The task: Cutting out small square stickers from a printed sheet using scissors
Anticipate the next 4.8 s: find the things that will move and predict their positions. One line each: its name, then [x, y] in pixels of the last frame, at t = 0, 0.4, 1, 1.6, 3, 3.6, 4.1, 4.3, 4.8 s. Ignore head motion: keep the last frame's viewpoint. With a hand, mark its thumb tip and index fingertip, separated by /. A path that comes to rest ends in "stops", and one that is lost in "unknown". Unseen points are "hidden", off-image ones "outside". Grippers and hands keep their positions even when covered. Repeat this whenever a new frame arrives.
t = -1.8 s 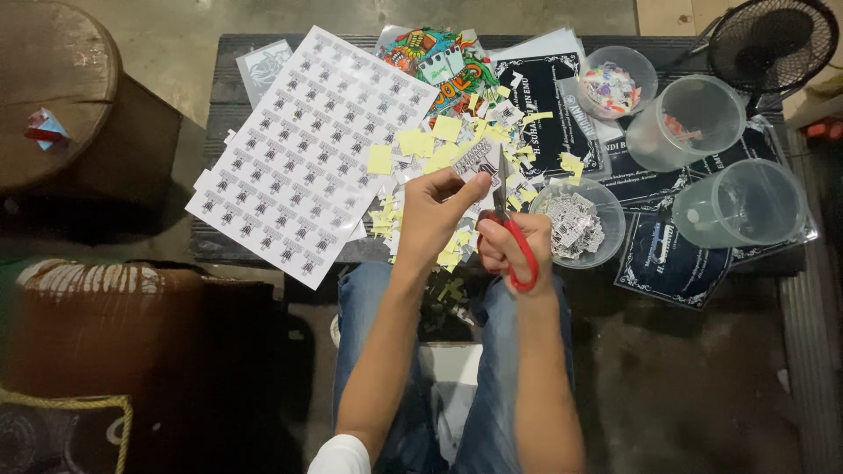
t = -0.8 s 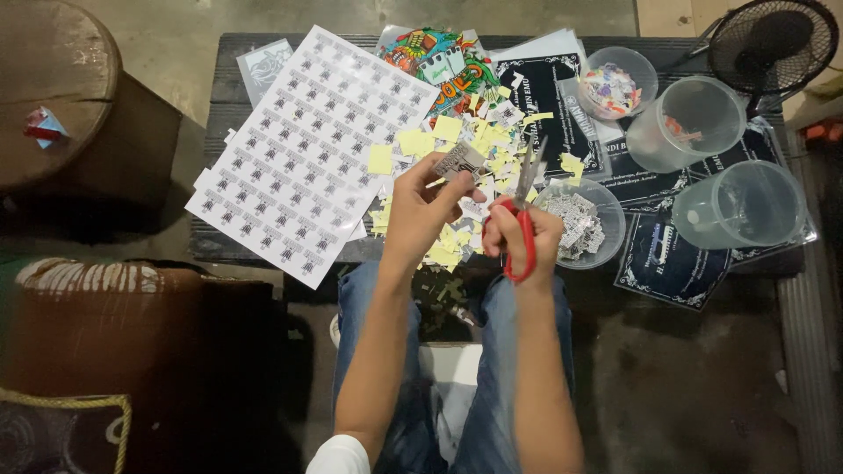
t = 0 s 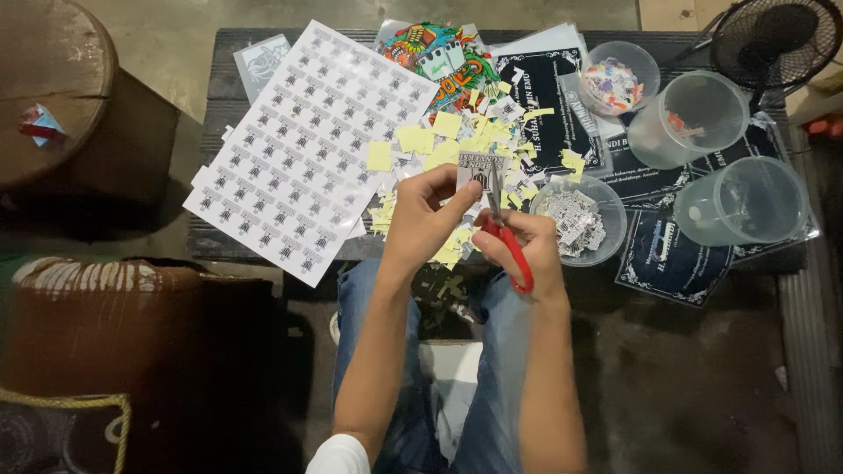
small printed square sticker: [481, 176] [479, 177] [478, 177] [475, 173] [477, 176] [481, 178] [477, 182] [483, 191] [492, 196]
left hand: [477, 183]/[481, 184] [475, 187]/[478, 188] [470, 188]/[473, 190] [469, 187]/[471, 193] [478, 182]/[476, 202] [483, 186]/[476, 211] [476, 180]/[476, 185] [478, 184]/[480, 191] [479, 184]/[485, 191]
right hand: [470, 233]/[476, 226] [467, 237]/[475, 242] [467, 238]/[477, 249] [468, 222]/[481, 248] [468, 221]/[472, 242] [469, 222]/[474, 242] [465, 223]/[472, 244] [470, 225]/[474, 240] [462, 227]/[470, 250]

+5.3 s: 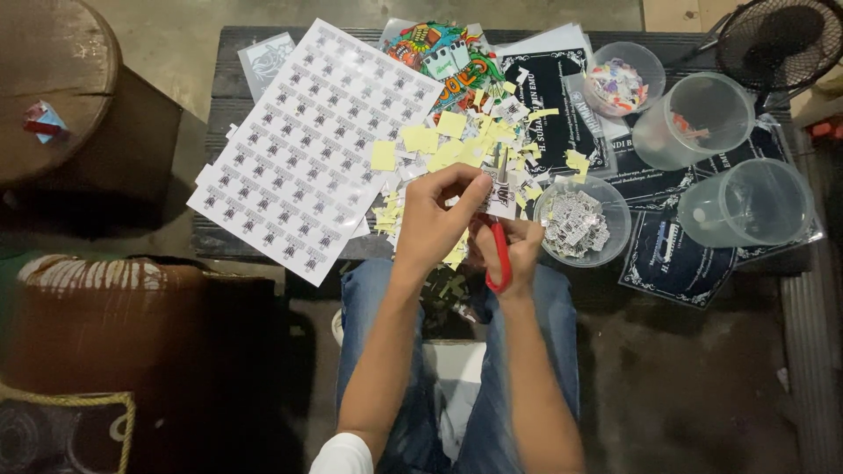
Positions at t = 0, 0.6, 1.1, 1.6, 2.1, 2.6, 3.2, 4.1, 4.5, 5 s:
red-handled scissors: [497, 221] [507, 224] [508, 229] [509, 227] [504, 221] [501, 222] [499, 221] [555, 207] [513, 219] [507, 227]
small printed square sticker: [498, 195] [489, 205] [496, 219] [498, 215] [478, 193] [466, 183] [474, 185] [484, 189] [476, 175] [477, 177]
left hand: [485, 177]/[491, 185] [476, 177]/[485, 183] [490, 188]/[496, 201] [490, 187]/[495, 197] [484, 178]/[487, 183] [472, 171]/[473, 185] [484, 174]/[485, 181] [503, 196]/[489, 164] [487, 184]/[487, 182] [493, 184]/[494, 185]
right hand: [477, 227]/[489, 240] [480, 234]/[488, 221] [484, 239]/[487, 230] [480, 236]/[489, 249] [481, 228]/[486, 243] [480, 228]/[481, 235] [475, 223]/[482, 246] [509, 210]/[521, 194] [478, 238]/[487, 217] [473, 232]/[476, 222]

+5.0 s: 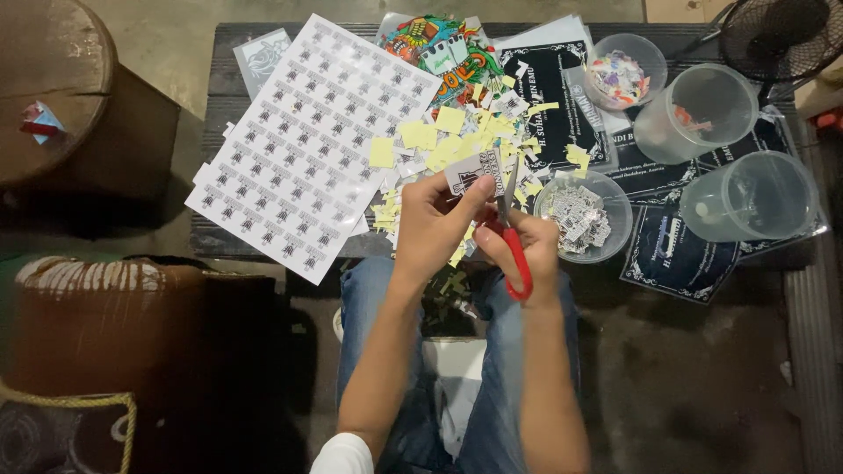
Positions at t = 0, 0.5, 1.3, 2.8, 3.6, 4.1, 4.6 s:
left hand: [490, 182]/[492, 183] [482, 182]/[479, 197] [475, 183]/[475, 188] [479, 188]/[479, 194] [493, 189]/[493, 197] [491, 196]/[487, 207] [495, 194]/[492, 203]
right hand: [471, 230]/[474, 221] [474, 229]/[480, 240] [471, 236]/[482, 258] [473, 230]/[490, 256] [478, 215]/[486, 247] [481, 219]/[502, 253] [485, 208]/[495, 247]

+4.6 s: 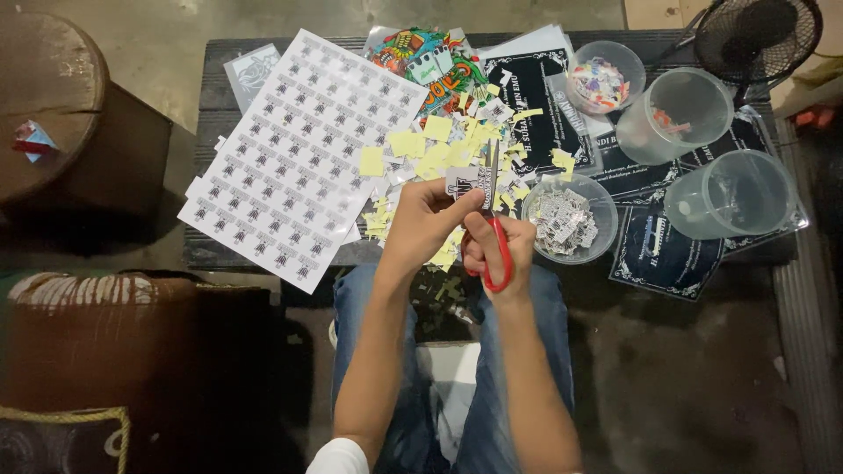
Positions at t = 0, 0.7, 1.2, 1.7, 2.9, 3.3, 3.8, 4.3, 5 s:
red-handled scissors: [491, 216] [530, 200] [498, 219] [491, 221] [488, 215] [518, 208] [571, 208] [512, 233] [508, 229]
small printed square sticker: [468, 184] [483, 196] [477, 173] [473, 170] [469, 165] [474, 174] [519, 190] [495, 176] [495, 177]
left hand: [478, 197]/[476, 206] [480, 202]/[474, 206] [467, 179]/[472, 185] [465, 178]/[470, 184] [466, 175]/[470, 183] [469, 178]/[472, 184] [503, 200]/[504, 207] [476, 192]/[480, 210] [486, 192]/[492, 206]
right hand: [469, 211]/[481, 250] [488, 209]/[500, 192] [465, 232]/[474, 218] [460, 234]/[469, 222] [464, 217]/[478, 244] [486, 202]/[483, 207] [524, 197]/[543, 190] [477, 245]/[482, 230] [479, 238]/[485, 242]

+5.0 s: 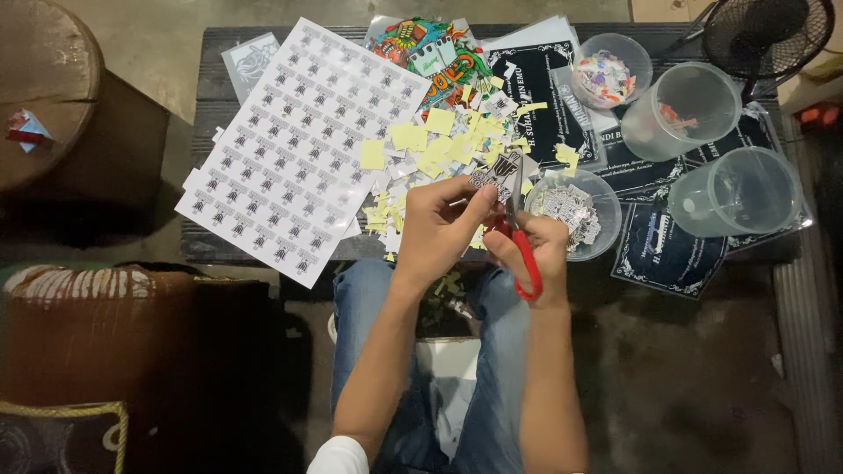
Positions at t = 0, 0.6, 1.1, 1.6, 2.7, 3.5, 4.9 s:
red-handled scissors: [512, 226] [503, 230] [499, 224] stops
small printed square sticker: [501, 174] [498, 175] [492, 167] [487, 169] [484, 168] stops
left hand: [491, 189]/[497, 203] [478, 180]/[484, 189] [479, 179]/[484, 196] [469, 172]/[475, 182] [472, 178]/[474, 193] [475, 183]/[479, 187] [473, 182]/[473, 194]
right hand: [483, 235]/[488, 239] [474, 239]/[484, 248] [478, 226]/[485, 247] [462, 231]/[478, 255] [464, 230]/[476, 251] [465, 226]/[468, 244] [469, 229]/[478, 249]

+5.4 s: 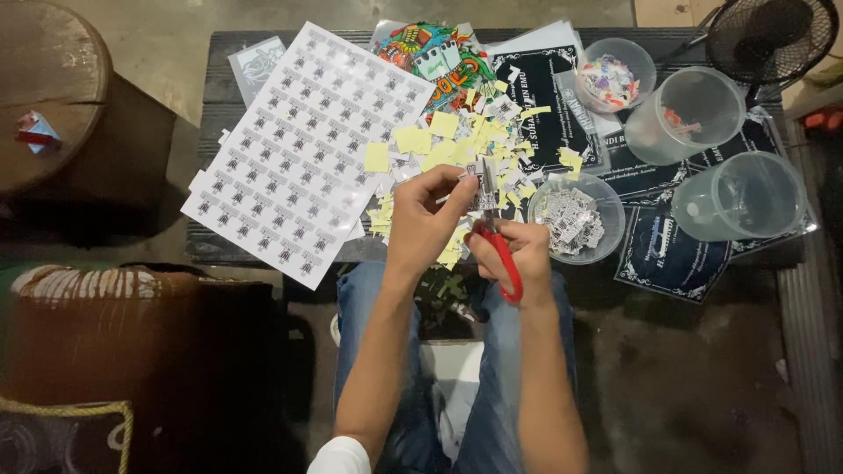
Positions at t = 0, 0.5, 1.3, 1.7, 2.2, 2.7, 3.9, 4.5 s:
red-handled scissors: [490, 228] [491, 228] [491, 224] [496, 227] [491, 222] [485, 212] [498, 211] [498, 216]
small printed square sticker: [478, 182] [485, 185] [482, 186] [487, 189] [489, 187] [475, 181] [461, 179] [471, 187]
left hand: [472, 178]/[476, 185] [480, 182]/[482, 187] [476, 179]/[480, 189] [482, 185]/[487, 189] [481, 181]/[488, 183] [473, 176]/[477, 180] [467, 172]/[468, 173] [491, 185]/[489, 185]
right hand: [468, 237]/[478, 253] [465, 225]/[480, 257] [470, 234]/[483, 255] [472, 233]/[480, 251] [466, 226]/[482, 253] [461, 220]/[480, 249] [467, 205]/[485, 193] [466, 227]/[477, 222]

